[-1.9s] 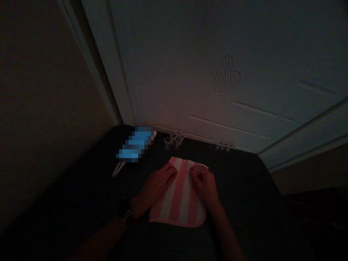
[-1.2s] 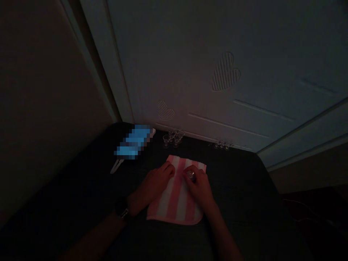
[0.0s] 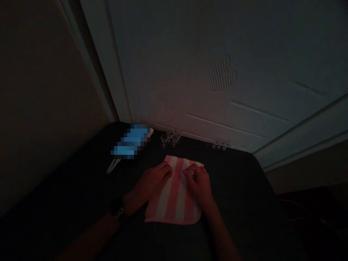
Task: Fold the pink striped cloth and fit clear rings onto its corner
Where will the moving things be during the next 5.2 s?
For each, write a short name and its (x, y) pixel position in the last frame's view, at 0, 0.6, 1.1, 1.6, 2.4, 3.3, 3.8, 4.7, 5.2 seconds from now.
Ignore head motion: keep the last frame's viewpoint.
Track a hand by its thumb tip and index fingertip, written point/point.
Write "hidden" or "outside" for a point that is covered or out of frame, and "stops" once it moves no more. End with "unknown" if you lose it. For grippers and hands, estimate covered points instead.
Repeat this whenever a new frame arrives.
small clear glass piece: (191, 173) (187, 176) (189, 172) (194, 174) (196, 169) (189, 171) (187, 171) (191, 170) (182, 180)
left hand: (170, 175)/(172, 176) (170, 176)/(174, 177) (170, 175)/(172, 177) (169, 174)/(173, 172) (167, 171)/(170, 171) stops
right hand: (186, 173)/(187, 175) (182, 176)/(184, 177) (186, 172)/(188, 172) (192, 171)/(189, 171) (196, 170)/(193, 166) (187, 172)/(187, 172) (185, 175)/(186, 171) (185, 174)/(188, 173) (179, 182)/(180, 181)

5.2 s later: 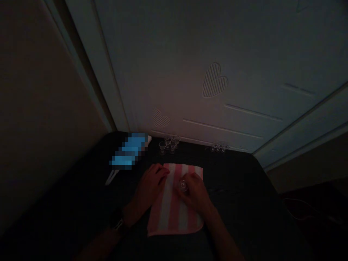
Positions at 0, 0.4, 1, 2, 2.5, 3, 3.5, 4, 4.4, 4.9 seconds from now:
small clear glass piece: (183, 186) (184, 185) (181, 185) (182, 185) (181, 187) (179, 186) (177, 185) (183, 181) (184, 179) (181, 176)
left hand: (165, 177)/(170, 175) (165, 176)/(170, 176) (165, 177)/(168, 180) (164, 177)/(170, 172) (166, 178)/(171, 172) (162, 174)/(168, 166) (167, 177)/(174, 169) (167, 175)/(173, 170) (165, 174)/(170, 168) (165, 173)/(169, 165)
right hand: (179, 188)/(181, 186) (181, 186)/(183, 184) (175, 192)/(179, 186) (177, 190)/(181, 186) (178, 192)/(180, 187) (177, 192)/(176, 185) (177, 191)/(174, 183) (181, 184)/(178, 174) stops

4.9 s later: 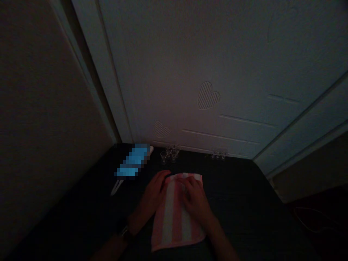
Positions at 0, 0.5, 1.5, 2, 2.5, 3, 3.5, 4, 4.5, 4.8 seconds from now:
left hand: (167, 182)/(171, 173) (167, 182)/(169, 174) (169, 180)/(171, 172) (168, 183)/(173, 176) (171, 187)/(175, 177) (173, 189)/(177, 180) (175, 187)/(178, 180) (173, 185)/(173, 175) (172, 183)/(172, 173) (171, 182)/(172, 173)
right hand: (185, 194)/(179, 180) (184, 195)/(177, 190) (181, 195)/(179, 189) (183, 192)/(180, 185) (186, 191)/(180, 185) (185, 191)/(181, 186) (183, 189)/(183, 180) (187, 189)/(185, 179) (184, 187)/(184, 181) (184, 189)/(185, 183)

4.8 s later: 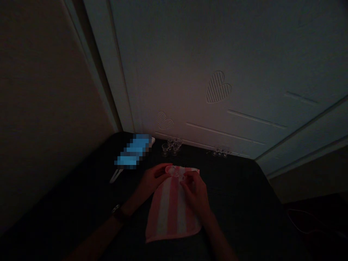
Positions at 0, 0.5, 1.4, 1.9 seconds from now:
left hand: (171, 174)/(172, 165) (164, 168)/(167, 166) (170, 174)/(172, 168) (170, 178)/(172, 169)

